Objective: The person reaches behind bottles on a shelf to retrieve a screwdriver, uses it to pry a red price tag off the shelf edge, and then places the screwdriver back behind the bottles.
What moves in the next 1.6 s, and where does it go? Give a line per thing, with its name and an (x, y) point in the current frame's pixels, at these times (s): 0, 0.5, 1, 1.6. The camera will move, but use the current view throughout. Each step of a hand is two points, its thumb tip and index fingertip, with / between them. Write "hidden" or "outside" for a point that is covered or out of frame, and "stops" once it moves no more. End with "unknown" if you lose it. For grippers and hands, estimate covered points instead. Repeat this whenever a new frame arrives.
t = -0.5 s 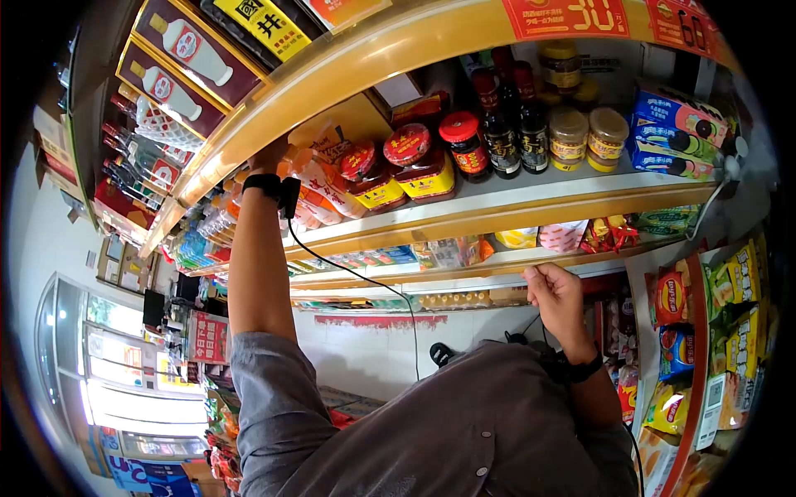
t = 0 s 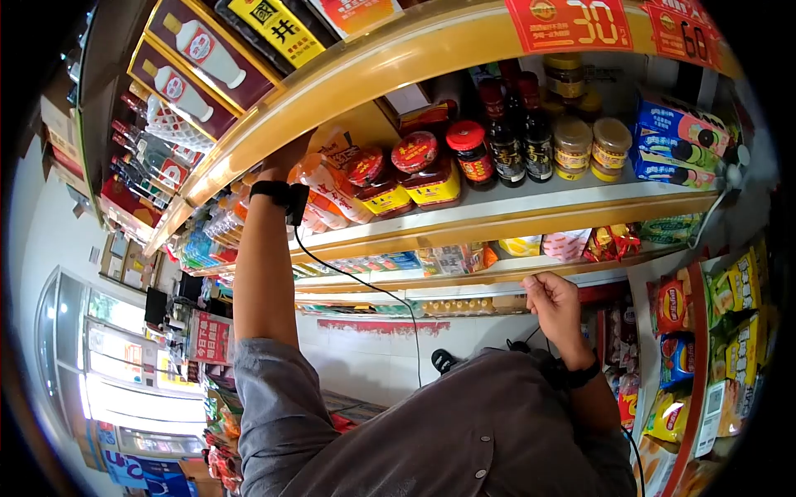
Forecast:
left hand: (313, 116)/(303, 103) (307, 122)/(295, 115) (288, 138)/(275, 133) (283, 150)/(272, 145)
right hand: (526, 276)/(524, 290) (520, 275)/(519, 288) (507, 277)/(508, 290) (494, 282)/(496, 294)

